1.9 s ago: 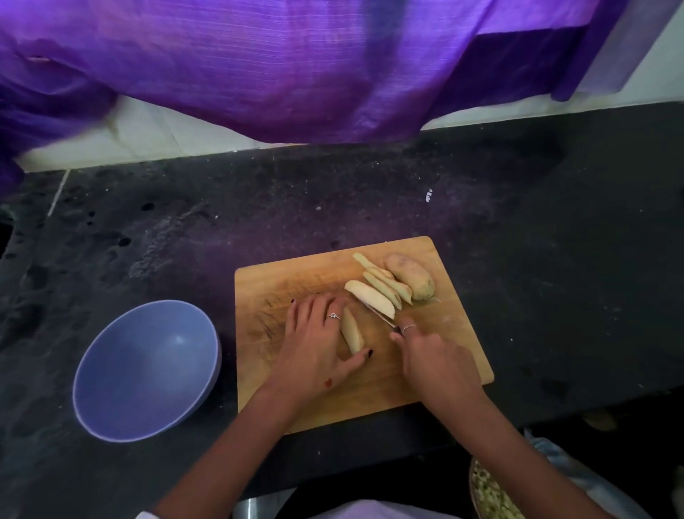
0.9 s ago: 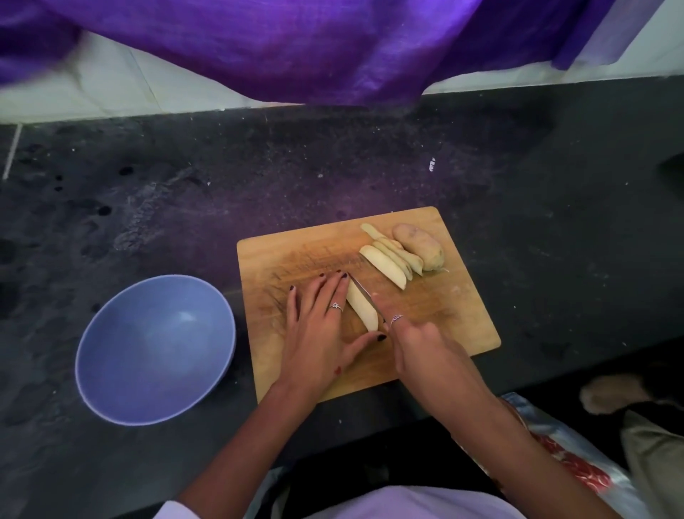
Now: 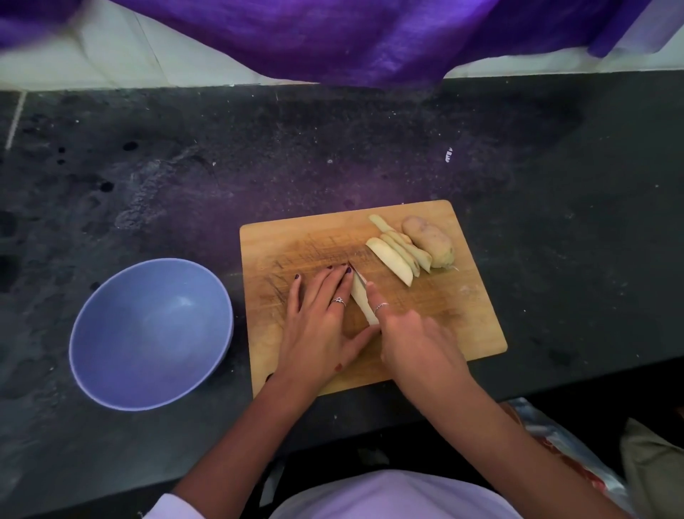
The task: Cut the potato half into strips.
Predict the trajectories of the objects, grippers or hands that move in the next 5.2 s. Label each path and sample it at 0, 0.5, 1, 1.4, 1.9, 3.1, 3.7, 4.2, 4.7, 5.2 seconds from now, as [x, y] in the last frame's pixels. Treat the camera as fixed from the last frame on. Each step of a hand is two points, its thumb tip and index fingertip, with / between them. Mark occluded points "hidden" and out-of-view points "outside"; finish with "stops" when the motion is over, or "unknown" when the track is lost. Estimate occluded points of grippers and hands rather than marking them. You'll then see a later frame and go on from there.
small black-handled knife: [361, 278] [384, 319] [399, 339] [403, 336] [401, 329] [387, 295] [371, 296] [401, 297] [379, 298] [368, 284]
thin potato strip: hidden hidden hidden [375, 291] [375, 291] [375, 291] [368, 280] [385, 270] [387, 276] [387, 276]
right hand: [390, 320]/[369, 267] [428, 369]/[392, 306] [455, 384]/[408, 316] [446, 382]/[418, 323] [425, 357]/[411, 312] [407, 322]/[395, 279] [399, 325]/[379, 274] [408, 309]/[392, 272] [391, 322]/[379, 272] [392, 324]/[371, 268]

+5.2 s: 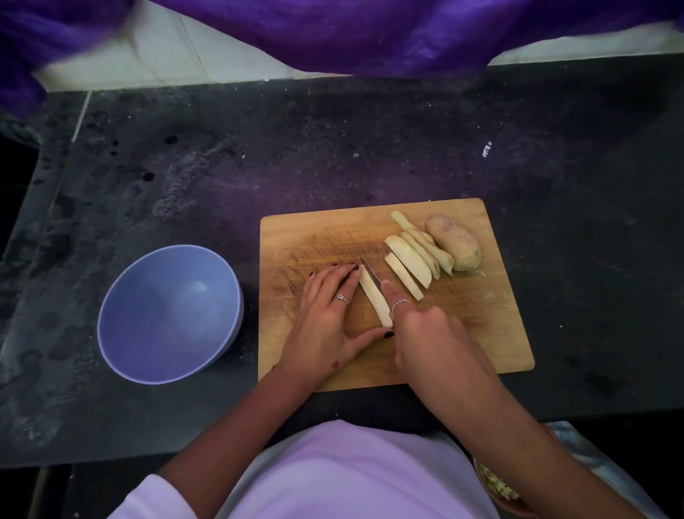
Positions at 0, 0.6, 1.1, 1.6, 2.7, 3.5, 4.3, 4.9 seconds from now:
small black-handled knife: [378, 282] [375, 280] [369, 287] [382, 310] [411, 361] [433, 334] [431, 342] [420, 311]
peeled potato piece: [375, 297] [377, 298] [375, 300] [376, 298] [380, 307] [376, 296] [374, 309] [373, 282]
thin potato strip: hidden hidden hidden [375, 283] [385, 310] [391, 302] hidden hidden
left hand: [388, 322]/[358, 264] [387, 320]/[359, 266] [385, 324]/[357, 268] [385, 324]/[358, 265] [384, 327]/[375, 266] [397, 325]/[362, 261] [380, 312]/[367, 291] [371, 285]/[379, 277]
right hand: [401, 327]/[383, 266] [399, 316]/[376, 266] [403, 330]/[374, 263] [419, 358]/[389, 308] [473, 417]/[424, 332] [450, 354]/[438, 303] [443, 363]/[428, 314] [426, 331]/[411, 297]

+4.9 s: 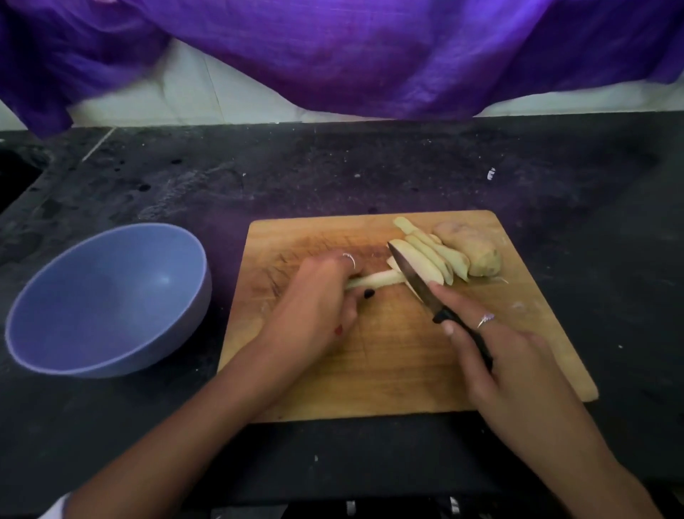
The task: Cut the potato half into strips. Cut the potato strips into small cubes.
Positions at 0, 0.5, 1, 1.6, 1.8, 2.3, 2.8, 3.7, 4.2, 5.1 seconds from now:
small black-handled knife: [431, 301] [452, 335] [465, 355] [418, 373] [385, 396] [388, 382] [465, 413] [396, 343] [384, 337] [379, 334]
peeled potato piece: [372, 280] [375, 279] [363, 283] [318, 275] [317, 290] [323, 299] [337, 319] [334, 329] stops
thin potato strip: hidden [383, 358] [383, 358] [383, 358] [383, 358] [383, 357] [422, 384] [414, 357] stops
left hand: [369, 282]/[379, 276] [370, 282]/[378, 274] [374, 298]/[366, 299] [315, 280]/[321, 262] [313, 292]/[314, 275] [320, 300]/[325, 287] [336, 319]/[326, 297] [317, 331]/[308, 324] stops
right hand: [441, 329]/[419, 283] [467, 350]/[445, 305] [481, 377]/[458, 334] [430, 390]/[419, 373] [399, 409]/[367, 362] [403, 384]/[399, 364] [489, 420]/[467, 360] [415, 351]/[399, 327] [406, 343]/[383, 316] [400, 342]/[381, 312]

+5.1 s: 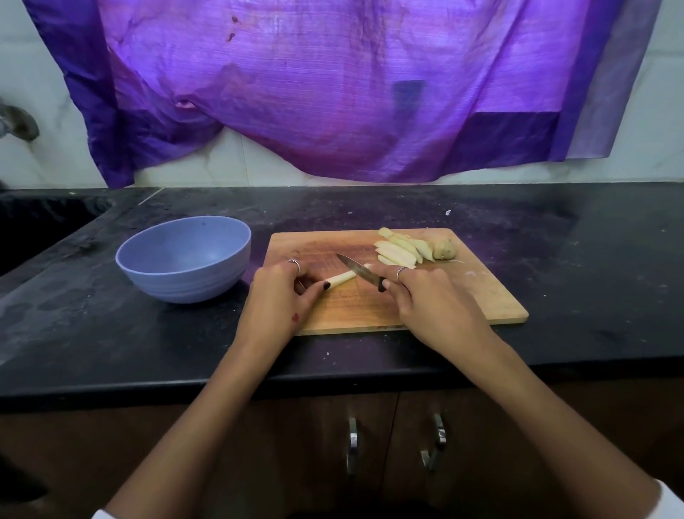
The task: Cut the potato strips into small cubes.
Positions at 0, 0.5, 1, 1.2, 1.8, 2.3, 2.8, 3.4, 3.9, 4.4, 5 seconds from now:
small black-handled knife: [371, 277] [367, 282] [366, 280] [364, 280] [364, 283] [366, 280] [361, 284] [359, 286] [361, 279] [359, 278] [348, 277]
left hand: [326, 279]/[317, 276] [325, 280]/[318, 281] [326, 279]/[319, 279] [327, 279]/[318, 279] [329, 281]/[321, 277] [325, 283]/[321, 281] [329, 283]/[326, 278] [330, 283]/[326, 281] [324, 281]/[311, 288] [329, 280]/[312, 293] [327, 281]/[317, 298]
right hand: [386, 277]/[372, 265] [387, 279]/[365, 263] [383, 277]/[367, 268] [377, 276]/[357, 259] [375, 282]/[356, 266] [379, 279]/[360, 261] [373, 281]/[352, 266] [376, 286]/[356, 272] [377, 276]/[354, 264] [378, 271]/[355, 261] [355, 270]/[339, 258]

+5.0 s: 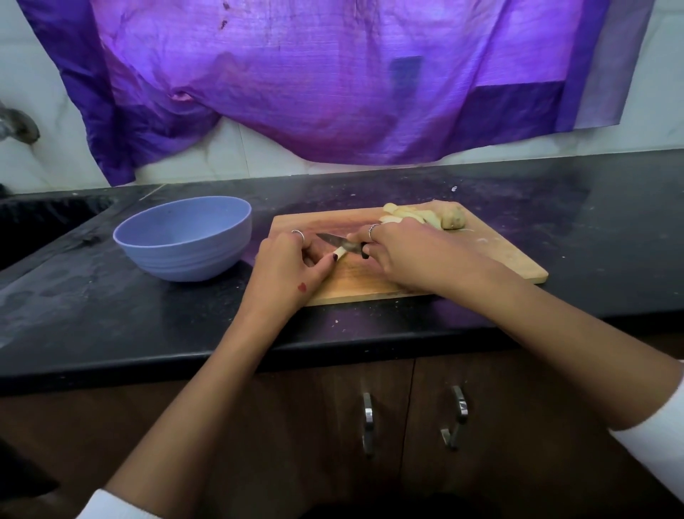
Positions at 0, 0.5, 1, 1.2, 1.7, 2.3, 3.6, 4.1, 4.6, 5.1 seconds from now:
small black-handled knife: [354, 247] [360, 251] [383, 240] [374, 249] [368, 247] [364, 252] [374, 252] [353, 251] [370, 258] [363, 257]
left hand: [332, 251]/[322, 266] [335, 256]/[324, 264] [348, 254]/[328, 267] [346, 253]/[327, 266] [343, 256]/[329, 267] [340, 255]/[329, 267] [344, 252]/[326, 268] [340, 255]/[329, 267] stops
right hand: [361, 238]/[343, 228] [370, 246]/[353, 240] [400, 236]/[379, 225] [389, 242]/[370, 237] [386, 235]/[365, 231] [372, 248]/[354, 236] [384, 249]/[364, 231] [358, 244]/[340, 231] [380, 251]/[357, 234] [372, 250]/[355, 231]

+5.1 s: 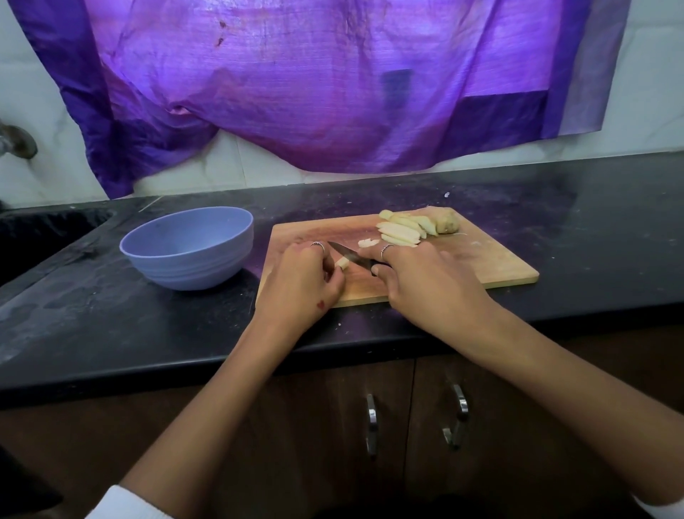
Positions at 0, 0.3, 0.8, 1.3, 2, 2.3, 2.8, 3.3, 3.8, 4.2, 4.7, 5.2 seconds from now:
right hand: [371, 255]/[354, 237] [362, 253]/[345, 238] [378, 263]/[357, 248] [368, 258]/[358, 247] [376, 264]/[359, 251] [370, 252]/[354, 231] [368, 258]/[358, 246] [374, 260]/[358, 230] [370, 270]/[354, 241] [364, 271]/[346, 246] [367, 277]/[344, 253] [404, 260]/[361, 242]

